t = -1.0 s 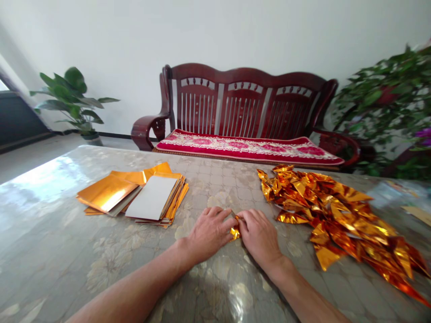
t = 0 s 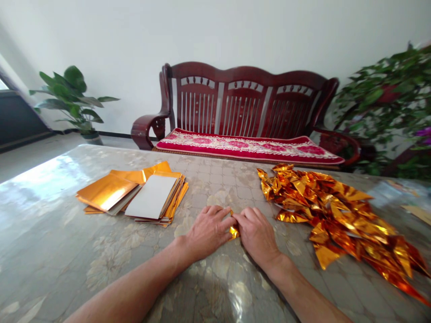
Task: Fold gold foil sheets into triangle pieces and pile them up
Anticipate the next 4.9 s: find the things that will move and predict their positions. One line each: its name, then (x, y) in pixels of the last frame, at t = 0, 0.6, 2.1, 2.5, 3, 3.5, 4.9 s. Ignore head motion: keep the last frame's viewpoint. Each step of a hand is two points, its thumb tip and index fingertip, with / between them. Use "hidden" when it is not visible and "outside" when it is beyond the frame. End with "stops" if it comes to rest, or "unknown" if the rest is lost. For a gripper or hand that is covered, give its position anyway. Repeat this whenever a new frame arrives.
folded gold foil sheet: (234, 230) (235, 229) (233, 227) (234, 226) (235, 226) (234, 223) (228, 219)
left hand: (233, 232)/(236, 221) (233, 232)/(234, 216) (232, 233)/(233, 217) (232, 233)/(233, 221) (230, 233)/(232, 225) (231, 240)/(231, 240) (223, 240)/(229, 224)
right hand: (238, 220)/(234, 219) (239, 220)/(234, 222) (242, 225)/(237, 228) (239, 222)/(236, 228) (239, 219)/(231, 216) (242, 219)/(237, 221) (234, 219)/(235, 218)

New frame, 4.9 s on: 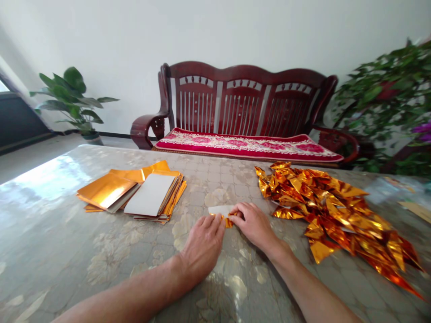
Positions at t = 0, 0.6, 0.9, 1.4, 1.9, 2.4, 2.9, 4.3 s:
left hand: (220, 236)/(226, 221) (216, 223)/(224, 220) (220, 220)/(223, 215) (219, 220)/(219, 222) (219, 219)/(218, 221) (218, 218)/(218, 221) (214, 216)/(214, 216) (209, 213)/(208, 216)
right hand: (232, 216)/(232, 215) (229, 217)/(232, 216) (231, 217)/(228, 219) (231, 222)/(223, 227) (234, 223)/(225, 229) (234, 223)/(224, 227) (233, 224)/(223, 228) (230, 223)/(219, 222)

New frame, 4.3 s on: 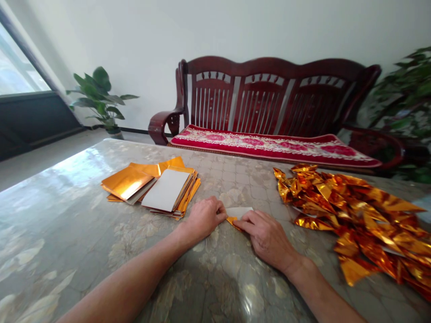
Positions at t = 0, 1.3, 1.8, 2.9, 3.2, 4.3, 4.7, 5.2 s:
folded gold foil sheet: (234, 217) (239, 219) (239, 218) (236, 218) (237, 217) (241, 220) (241, 222) (242, 224)
left hand: (224, 214)/(222, 217) (231, 239)/(240, 227) (231, 237)/(240, 230) (248, 249)/(249, 227) (250, 255)/(250, 229) (235, 224)/(232, 210) (232, 217)/(231, 215) (232, 219)/(229, 223)
right hand: (246, 227)/(234, 225) (248, 223)/(242, 218) (247, 224)/(243, 220) (247, 217)/(246, 218) (249, 214)/(248, 214) (250, 219)/(245, 208) (249, 219)/(248, 220) (248, 219)/(249, 223)

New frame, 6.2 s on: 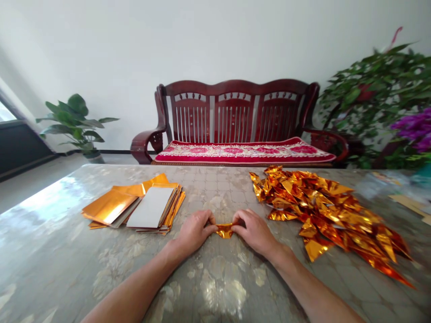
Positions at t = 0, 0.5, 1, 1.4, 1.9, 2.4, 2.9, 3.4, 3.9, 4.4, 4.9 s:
folded gold foil sheet: (224, 230) (226, 224) (228, 221) (224, 214) (227, 232) (226, 228) (229, 229) (228, 229) (227, 229) (222, 216) (223, 216)
left hand: (215, 225)/(212, 227) (223, 226)/(220, 227) (219, 225)/(223, 226) (219, 225)/(221, 227) (218, 217)/(221, 206) (223, 217)/(218, 221) (223, 213)/(221, 223) (226, 222)/(222, 225) (225, 221)/(219, 224) (215, 210)/(210, 214) (220, 214)/(219, 217)
right hand: (234, 225)/(234, 224) (231, 223)/(230, 225) (237, 215)/(235, 217) (227, 218)/(224, 221) (228, 221)/(232, 234) (227, 219)/(224, 220) (229, 218)/(225, 222) (228, 220)/(225, 223) (228, 221)/(227, 227) (231, 215)/(229, 213) (234, 212)/(232, 203)

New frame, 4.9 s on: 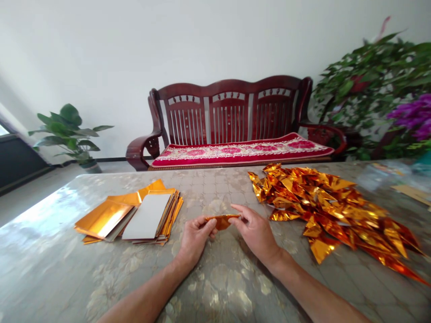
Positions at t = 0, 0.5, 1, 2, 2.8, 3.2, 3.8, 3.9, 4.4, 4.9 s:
folded gold foil sheet: (223, 222) (222, 218) (223, 220) (224, 228) (222, 230) (224, 231) (224, 228) stops
left hand: (219, 219)/(218, 223) (216, 215)/(215, 219) (217, 218)/(217, 221) (214, 227)/(213, 226) (215, 229)/(217, 231) (215, 230)/(215, 234) (216, 231)/(221, 235) (217, 231)/(221, 235) (219, 229)/(223, 233) (219, 229)/(223, 232)
right hand: (234, 217)/(231, 206) (233, 213)/(227, 210) (233, 215)/(229, 211) (235, 227)/(227, 226) (236, 229)/(226, 231) (233, 233)/(227, 232) (234, 231)/(230, 234) (233, 231)/(228, 234) (232, 228)/(225, 231) (230, 230)/(223, 231)

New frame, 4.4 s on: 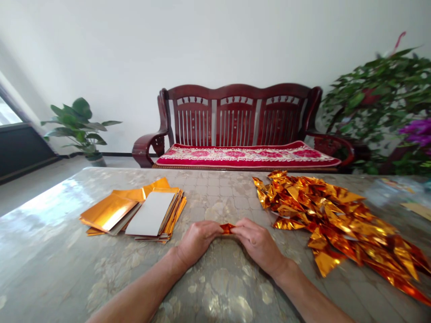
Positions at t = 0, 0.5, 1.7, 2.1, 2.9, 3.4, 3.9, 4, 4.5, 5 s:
left hand: (222, 232)/(226, 236) (222, 232)/(226, 235) (224, 234)/(228, 239) (223, 233)/(228, 237) (227, 237)/(228, 245) (226, 238)/(228, 246) (222, 232)/(226, 229) (220, 231)/(224, 224) (218, 229)/(225, 225) (220, 229)/(225, 227)
right hand: (235, 232)/(228, 234) (233, 234)/(226, 234) (235, 235)/(230, 239) (232, 237)/(229, 243) (233, 236)/(232, 244) (232, 237)/(231, 245) (235, 237)/(225, 235) (237, 238)/(226, 231) (235, 233)/(225, 221) (234, 233)/(227, 230)

